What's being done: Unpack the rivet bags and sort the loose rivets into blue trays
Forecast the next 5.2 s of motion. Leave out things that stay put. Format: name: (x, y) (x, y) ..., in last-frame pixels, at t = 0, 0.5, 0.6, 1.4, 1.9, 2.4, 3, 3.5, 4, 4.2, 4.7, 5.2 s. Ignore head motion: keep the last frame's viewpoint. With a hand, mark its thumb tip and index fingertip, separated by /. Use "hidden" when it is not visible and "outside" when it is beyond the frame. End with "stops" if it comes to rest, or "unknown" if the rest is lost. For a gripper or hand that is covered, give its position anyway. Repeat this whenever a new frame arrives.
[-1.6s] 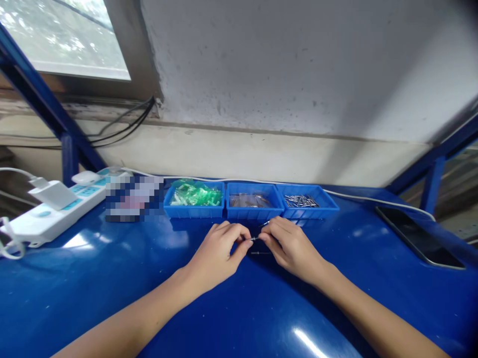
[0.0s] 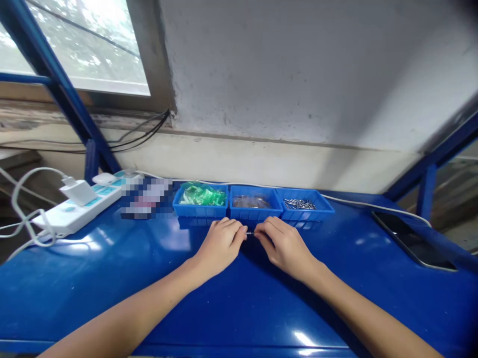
blue plastic tray: (255, 203) (255, 203) (255, 203) (255, 203) (255, 203) (255, 203) (255, 200) (258, 212) (260, 202) (266, 201) (259, 200) (253, 204)
blue plastic tray: (304, 205) (304, 205) (304, 205) (304, 205) (304, 205) (304, 205) (306, 203) (314, 206) (301, 203) (298, 204) (297, 206) (296, 210)
silver rivet: (250, 234) (250, 229) (251, 231) (262, 226) (252, 230) (254, 232) hidden hidden hidden hidden hidden hidden
pile of loose silver rivets: (300, 204) (300, 204) (300, 204) (300, 204) (300, 204) (300, 204) (300, 204) (312, 205) (299, 203) (295, 206) (290, 210) (289, 216)
bunch of clear rivet bags: (252, 202) (252, 202) (252, 202) (252, 202) (252, 202) (252, 202) (252, 202) (256, 213) (266, 207) (267, 209) (271, 214) (261, 219)
left hand: (245, 227)/(244, 239) (246, 226)/(243, 240) (245, 226)/(241, 243) (252, 232)/(254, 235) (247, 225)/(250, 232) (246, 223)/(251, 221) (268, 222)/(266, 206) (260, 241)/(252, 222) (251, 210)/(261, 209) (265, 214)/(279, 211) (265, 223)/(250, 194) (252, 224)/(244, 198)
right hand: (259, 233)/(256, 235) (258, 235)/(254, 229) (259, 236)/(255, 233) (271, 225)/(267, 220) (260, 234)/(256, 233) (260, 235)/(256, 233) (291, 203)/(290, 209) (326, 211)/(328, 207) (319, 198)/(318, 191) (312, 200)/(311, 192) (304, 205)/(312, 189) (304, 210)/(306, 198)

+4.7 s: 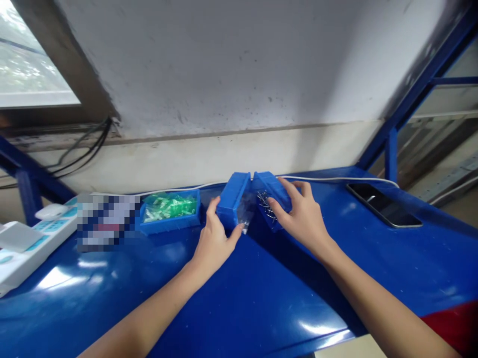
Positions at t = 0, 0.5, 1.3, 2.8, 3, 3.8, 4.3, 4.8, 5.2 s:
blue plastic tray: (235, 200) (229, 205) (223, 215) (216, 186) (222, 183) (227, 189) stops
blue plastic tray: (272, 199) (271, 202) (278, 194) (260, 196) (264, 195) (280, 185) (273, 187) stops
pile of loose silver rivets: (266, 204) (266, 210) (270, 229) stops
bunch of clear rivet bags: (246, 213) (237, 221) (235, 235) stops
pile of green rivet bags: (170, 207) (170, 207) (170, 207) (170, 207) (170, 207) (170, 207) (170, 207) (168, 210) (164, 216)
left hand: (239, 225)/(218, 198) (226, 230)/(213, 204) (215, 236)/(207, 205) (202, 176)/(194, 171) (208, 164)/(203, 163) (218, 200)/(226, 194) (149, 212)/(136, 196) (152, 225)/(133, 191) (147, 232)/(117, 191)
right hand: (274, 198)/(280, 180) (274, 204)/(276, 190) (283, 199)/(282, 183) (290, 197)/(272, 187) (292, 194)/(276, 183) (297, 174)/(284, 169) (279, 178)/(269, 171) (291, 177)/(289, 174) (290, 174)/(289, 173)

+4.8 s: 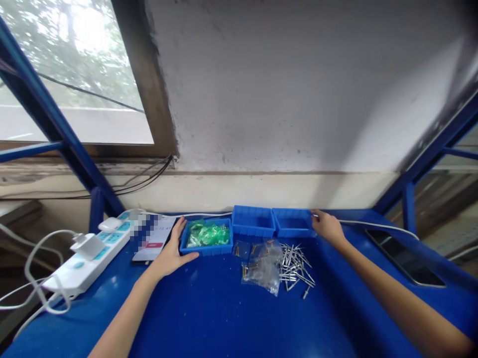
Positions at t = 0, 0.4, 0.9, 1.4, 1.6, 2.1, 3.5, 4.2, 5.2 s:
blue plastic tray: (207, 237) (211, 245) (247, 249) (256, 252) (243, 251) (201, 223) (211, 219) (207, 231) (209, 232)
pile of green rivet bags: (208, 235) (212, 241) (267, 250) (263, 252) (261, 253) (246, 255) (247, 275) stops
left hand: (198, 249)/(184, 216) (203, 258)/(183, 220) (254, 264)/(253, 226) (257, 267)/(274, 234) (248, 269)/(262, 231) (191, 228)/(184, 219) (237, 229)/(241, 217) (238, 239)/(239, 225) (220, 273)/(225, 256)
right hand: (314, 216)/(311, 212) (314, 213)/(311, 210) (284, 255)/(283, 233) (246, 285)/(244, 266) (249, 287)/(246, 264) (249, 295)/(246, 265) (274, 229)/(270, 215) (274, 238)/(272, 225) (273, 238)/(270, 231)

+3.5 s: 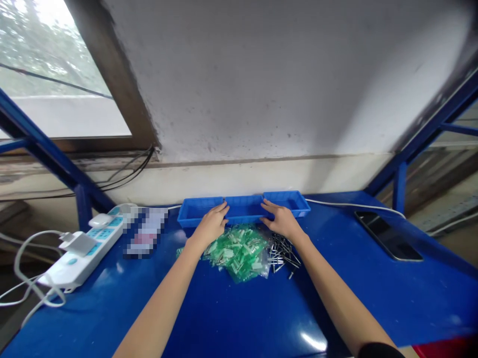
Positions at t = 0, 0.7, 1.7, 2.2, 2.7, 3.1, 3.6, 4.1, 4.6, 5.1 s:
blue plastic tray: (200, 212) (196, 224) stops
blue plastic tray: (287, 204) (288, 215) (284, 214) stops
small green rivet bag: hidden hidden hidden (227, 257) (222, 260) (225, 259) (198, 225) stops
small green rivet bag: (181, 254) (181, 254) (181, 254) (181, 254) (181, 254) (181, 254) (181, 254) (189, 262) hidden hidden
left hand: (226, 219)/(230, 208) (226, 230)/(228, 216) (209, 263)/(213, 247) (216, 273)/(223, 274) (212, 261)/(218, 263) (218, 277)/(226, 276) (194, 234)/(192, 235) (191, 261)/(187, 252) (218, 270)/(224, 268) (211, 257)/(211, 259)
right hand: (263, 218)/(259, 204) (262, 227)/(260, 214) (259, 228)/(256, 221) (229, 268)/(230, 267) (237, 267)/(223, 262) (230, 260)/(229, 273) (232, 270)/(218, 256) (226, 274)/(218, 269) (233, 257)/(236, 265) (238, 265)/(224, 259)

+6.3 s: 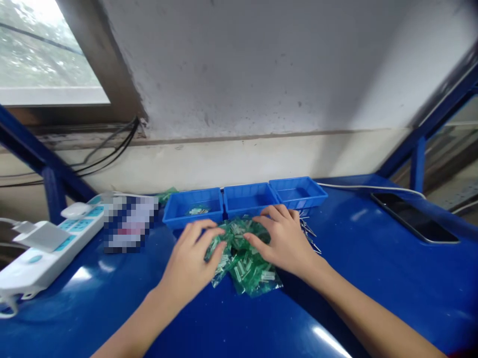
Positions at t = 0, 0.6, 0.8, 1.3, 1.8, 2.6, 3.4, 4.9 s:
small green rivet bag: (167, 196) (167, 196) (162, 194) (199, 210) (206, 211) (206, 211) hidden hidden
small green rivet bag: hidden hidden hidden hidden (239, 242) (234, 236) (183, 205) (183, 205)
left hand: (217, 242)/(220, 234) (149, 191)/(148, 189) (167, 198)/(165, 194) (208, 208)/(204, 206) (224, 265)/(232, 270) (228, 269)/(237, 262) (227, 245)/(229, 232) (212, 232)/(230, 253)
right hand: (248, 234)/(253, 224) (252, 233)/(251, 237) (251, 235)/(250, 239) (259, 228)/(259, 233) (241, 248)/(238, 253) (241, 244)/(241, 262) (256, 240)/(256, 219) (246, 257)/(226, 251)

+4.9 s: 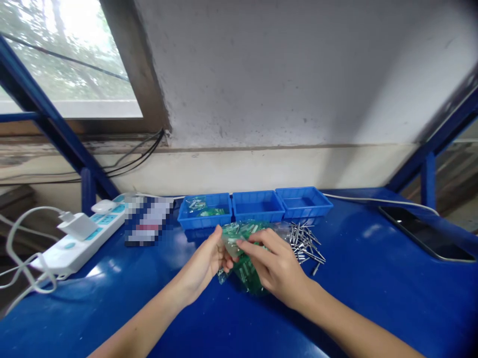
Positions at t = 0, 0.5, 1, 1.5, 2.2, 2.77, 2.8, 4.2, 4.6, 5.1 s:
small green rivet bag: (233, 242) (200, 205) hidden hidden hidden hidden hidden hidden hidden hidden
small green rivet bag: hidden hidden hidden hidden (249, 234) (253, 234) (253, 237) (225, 229) hidden hidden
left hand: (223, 229)/(238, 251) (201, 199)/(200, 198) (227, 224)/(226, 225) (219, 240)/(222, 239) (246, 252)/(248, 249) (237, 245)/(244, 240) (237, 248)/(246, 242) (219, 231)/(228, 224) (240, 250)/(248, 239) (237, 243)/(241, 240)
right hand: (253, 254)/(235, 246) (253, 248)/(244, 241) (263, 229)/(259, 226) (252, 244)/(247, 239) (260, 236)/(255, 241) (255, 241)/(251, 244) (256, 239)/(251, 246) (251, 240)/(247, 243) (265, 232)/(259, 235) (254, 248)/(247, 242)

